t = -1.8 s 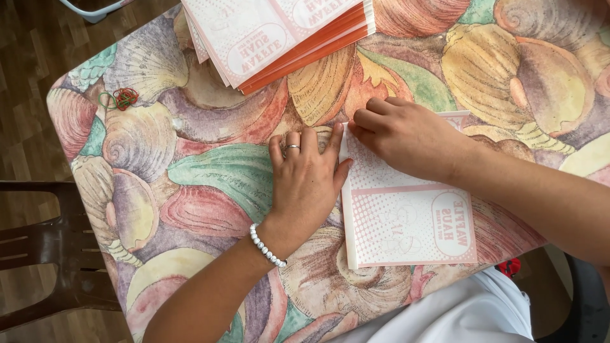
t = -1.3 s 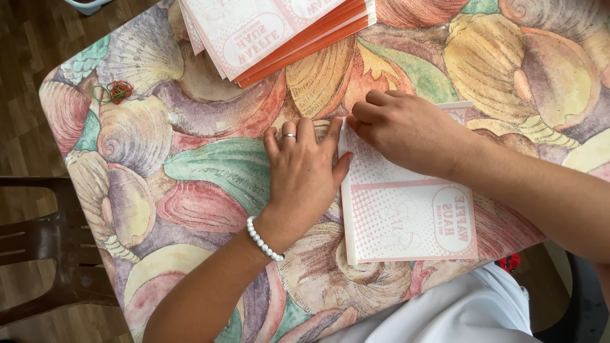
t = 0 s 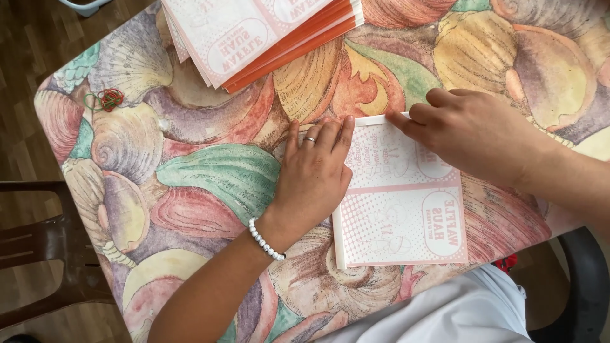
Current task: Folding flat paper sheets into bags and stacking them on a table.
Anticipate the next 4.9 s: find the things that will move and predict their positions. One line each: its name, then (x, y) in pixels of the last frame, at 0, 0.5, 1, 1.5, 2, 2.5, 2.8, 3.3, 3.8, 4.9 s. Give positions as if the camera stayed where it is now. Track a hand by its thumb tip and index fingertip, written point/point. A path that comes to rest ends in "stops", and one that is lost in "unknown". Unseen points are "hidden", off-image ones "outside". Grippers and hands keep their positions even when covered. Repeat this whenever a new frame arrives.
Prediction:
orange and white printed paper bag sheet: (396, 189) (402, 189) (401, 190) (400, 189) (400, 190) (399, 189) (392, 189) (392, 188) (382, 172) (398, 120)
left hand: (344, 164)/(351, 118) (351, 165)/(366, 118) (355, 147)/(376, 118) (366, 148)/(380, 112) (364, 145)/(391, 116) (367, 149)/(385, 119) (336, 141)/(345, 135) (352, 135)/(346, 115) (350, 110)/(336, 115) (305, 97)/(314, 93)
right hand: (444, 127)/(392, 114) (443, 134)/(395, 113) (443, 126)/(424, 121) (444, 127)/(411, 113) (438, 127)/(424, 121) (418, 135)/(403, 130) (447, 133)/(429, 114) (442, 126)/(430, 115) (362, 116)/(365, 116) (460, 79)/(457, 79)

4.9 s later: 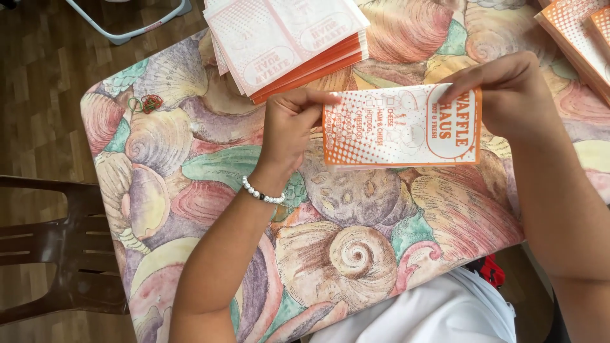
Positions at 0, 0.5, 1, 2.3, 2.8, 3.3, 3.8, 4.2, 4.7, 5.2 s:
orange and white printed paper bag sheet: (401, 126) (373, 118) (416, 127) (405, 141) (403, 138) (377, 149) (405, 141) (409, 140) (421, 142) (404, 132)
left hand: (330, 104)/(338, 100) (342, 100)/(343, 74) (372, 136)/(366, 108) (360, 124)/(357, 109) (362, 125)/(358, 116) (351, 132)/(352, 126) (359, 125)/(353, 119) (364, 133)/(360, 124) (360, 125)/(357, 120) (343, 133)/(345, 130)
right hand: (448, 98)/(446, 97) (462, 123)/(461, 15) (418, 117)/(422, 103) (412, 132)/(409, 104) (439, 118)/(443, 95) (421, 156)/(432, 137) (449, 124)/(454, 99) (457, 136)/(465, 111) (409, 72)/(415, 69) (356, 148)/(368, 152)

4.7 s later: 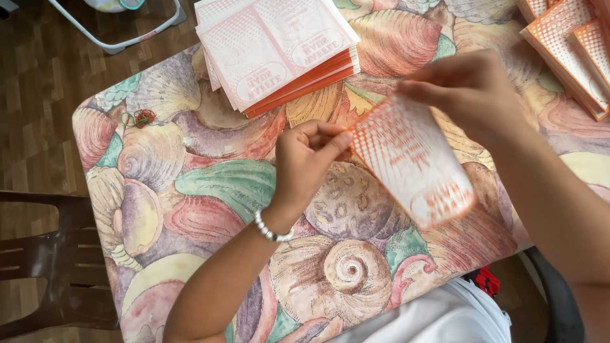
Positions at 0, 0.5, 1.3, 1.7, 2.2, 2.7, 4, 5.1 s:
orange and white printed paper bag sheet: (412, 157) (395, 146) (404, 144) stops
left hand: (351, 140)/(348, 136) (336, 147)/(337, 143) (360, 166)/(365, 153) (369, 177)/(371, 146) (372, 175)/(372, 129) (365, 179)/(371, 130) (370, 180)/(376, 134) (376, 121)/(366, 128)
right hand: (398, 88)/(404, 85) (349, 161)/(361, 166) (394, 181)/(391, 175) (444, 173)/(426, 164) (454, 171)/(437, 163) (427, 152)/(412, 134) (396, 140)/(372, 120) (431, 132)/(434, 131)

